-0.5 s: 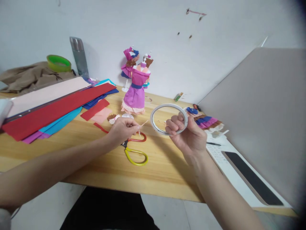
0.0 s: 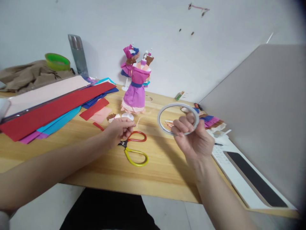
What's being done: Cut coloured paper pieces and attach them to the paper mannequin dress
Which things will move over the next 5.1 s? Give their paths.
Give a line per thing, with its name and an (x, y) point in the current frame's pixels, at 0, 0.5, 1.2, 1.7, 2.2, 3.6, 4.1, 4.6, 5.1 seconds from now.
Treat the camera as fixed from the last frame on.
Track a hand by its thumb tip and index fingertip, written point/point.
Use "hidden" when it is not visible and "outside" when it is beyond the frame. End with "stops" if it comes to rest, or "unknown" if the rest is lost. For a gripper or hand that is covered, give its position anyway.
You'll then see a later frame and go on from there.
white tape roll: (178, 119) (205, 116) (208, 115) (210, 116) (204, 117) (177, 133) (173, 142) (154, 141) (152, 142)
thin wooden toothpick: (138, 121) hidden hidden hidden (161, 125) (159, 149) (158, 158) (152, 150) (147, 143)
left hand: (135, 124)/(132, 127) (145, 127)/(139, 135) (164, 118)/(163, 126) (162, 120)/(164, 126) (159, 128)/(158, 133) (157, 159)/(148, 160) (154, 167)/(143, 168) (144, 154)/(136, 155) (140, 143)/(134, 149)
right hand: (203, 118)/(195, 125) (230, 118)/(219, 125) (237, 118)/(227, 124) (243, 118)/(230, 125) (228, 116)/(221, 125) (187, 128)/(186, 136) (175, 127)/(172, 138) (182, 136)/(163, 137) (162, 137)/(163, 150)

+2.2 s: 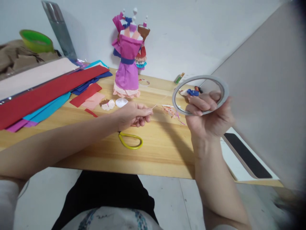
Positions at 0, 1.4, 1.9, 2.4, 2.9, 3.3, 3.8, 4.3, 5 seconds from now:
white tape roll: (200, 95) (171, 116) (167, 124) (145, 123) (143, 125) (143, 123) (147, 126) (151, 125) (139, 109)
thin wooden toothpick: (154, 107) (151, 132) (149, 140) (143, 133) (138, 126) (135, 122) (141, 126) hidden hidden
left hand: (152, 112)/(151, 116) (149, 141)/(140, 143) (145, 149)/(133, 150) (135, 137)/(127, 139) (130, 126)/(124, 132) (128, 123)/(122, 127) (132, 126)/(129, 128) (137, 129)/(133, 130) (131, 115)/(124, 116)
right hand: (227, 90)/(218, 103) (181, 109)/(180, 118) (169, 109)/(166, 120) (174, 115)/(155, 119) (154, 120)/(156, 132) (156, 121)/(153, 133) (159, 124)/(154, 134) (162, 120)/(158, 130) (154, 123)/(153, 122)

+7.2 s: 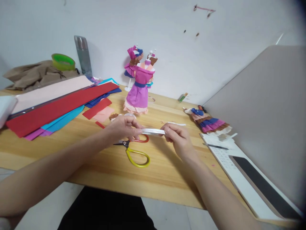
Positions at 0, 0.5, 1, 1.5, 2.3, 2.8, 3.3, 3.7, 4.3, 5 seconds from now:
white tape roll: (153, 132) (153, 134) (153, 134) (152, 135) (152, 137) (152, 121) (145, 112) (142, 117) (143, 115) (145, 120)
red and yellow scissors: (130, 146) (130, 146) (130, 146) (130, 146) (130, 146) (134, 150) (145, 156) (163, 128) (157, 142) (155, 144)
left hand: (144, 133)/(138, 131) (142, 124)/(142, 129) (141, 131)/(143, 138) (143, 133)/(143, 137) (147, 135)/(144, 140) (143, 123)/(138, 129) (136, 115)/(133, 121) (137, 117)/(135, 124) (139, 122)/(136, 125) (140, 125)/(137, 132)
right hand: (163, 128)/(162, 137) (164, 128)/(161, 138) (162, 129)/(160, 139) (162, 129)/(160, 139) (164, 123)/(163, 126) (142, 159)/(130, 145) (149, 166)/(141, 146) (173, 147)/(155, 127) (166, 138)/(147, 148) (154, 146)/(146, 147)

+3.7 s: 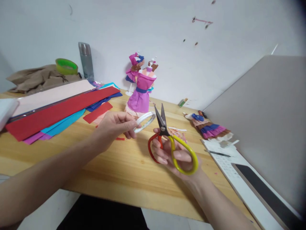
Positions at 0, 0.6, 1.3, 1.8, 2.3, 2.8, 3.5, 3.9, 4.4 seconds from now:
white tape roll: (144, 122) (144, 120) (146, 126) (148, 126) (147, 127) (143, 122) (153, 137) (150, 144) (147, 146)
red and yellow scissors: (166, 135) (160, 150) (157, 150) (158, 150) (155, 152) (163, 154) (150, 159) stops
left hand: (139, 123)/(136, 129) (141, 127)/(137, 130) (141, 130)/(138, 137) (143, 132)/(138, 139) (143, 133)/(139, 139) (140, 130)/(135, 135) (146, 143)/(143, 147) (141, 133)/(138, 136) (144, 138)/(143, 141)
right hand: (175, 154)/(157, 132) (169, 145)/(149, 155) (156, 153)/(147, 153) (161, 148)/(148, 157) (156, 154)/(146, 157) (161, 162)/(160, 157) (163, 139)/(155, 134) (163, 142)/(156, 144) (147, 136)/(147, 138)

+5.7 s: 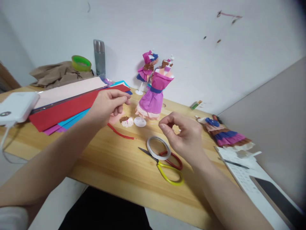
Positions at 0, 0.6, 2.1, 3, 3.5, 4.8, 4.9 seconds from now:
left hand: (129, 99)/(131, 98) (117, 129)/(118, 132) (144, 134)/(141, 134) (149, 124)/(142, 132) (146, 120)/(141, 128) (151, 131)/(147, 134) (151, 131)/(146, 135)
right hand: (161, 123)/(162, 130) (155, 128)/(156, 134) (149, 130)/(149, 135) (151, 127)/(148, 132) (150, 130)/(141, 126) (152, 130)/(150, 134) (153, 129)/(151, 135)

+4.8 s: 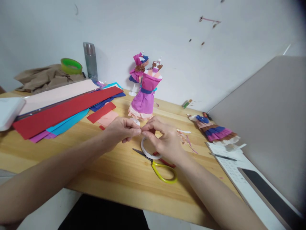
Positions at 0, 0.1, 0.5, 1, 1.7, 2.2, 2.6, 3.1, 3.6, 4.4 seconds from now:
left hand: (143, 132)/(139, 134) (143, 132)/(139, 136) (143, 125)/(141, 130) (145, 127)/(141, 133) (143, 129)/(139, 130) (141, 133)/(139, 136) (143, 134)/(139, 139) (145, 128)/(138, 135) (143, 127)/(143, 129) (143, 129)/(145, 128)
right hand: (144, 130)/(142, 135) (145, 130)/(143, 136) (147, 127)/(147, 132) (146, 126)/(146, 129) (144, 127)/(143, 131) (143, 131)/(140, 133) (143, 132)/(144, 137) (146, 127)/(147, 134) (150, 124)/(149, 130) (146, 126)/(143, 130)

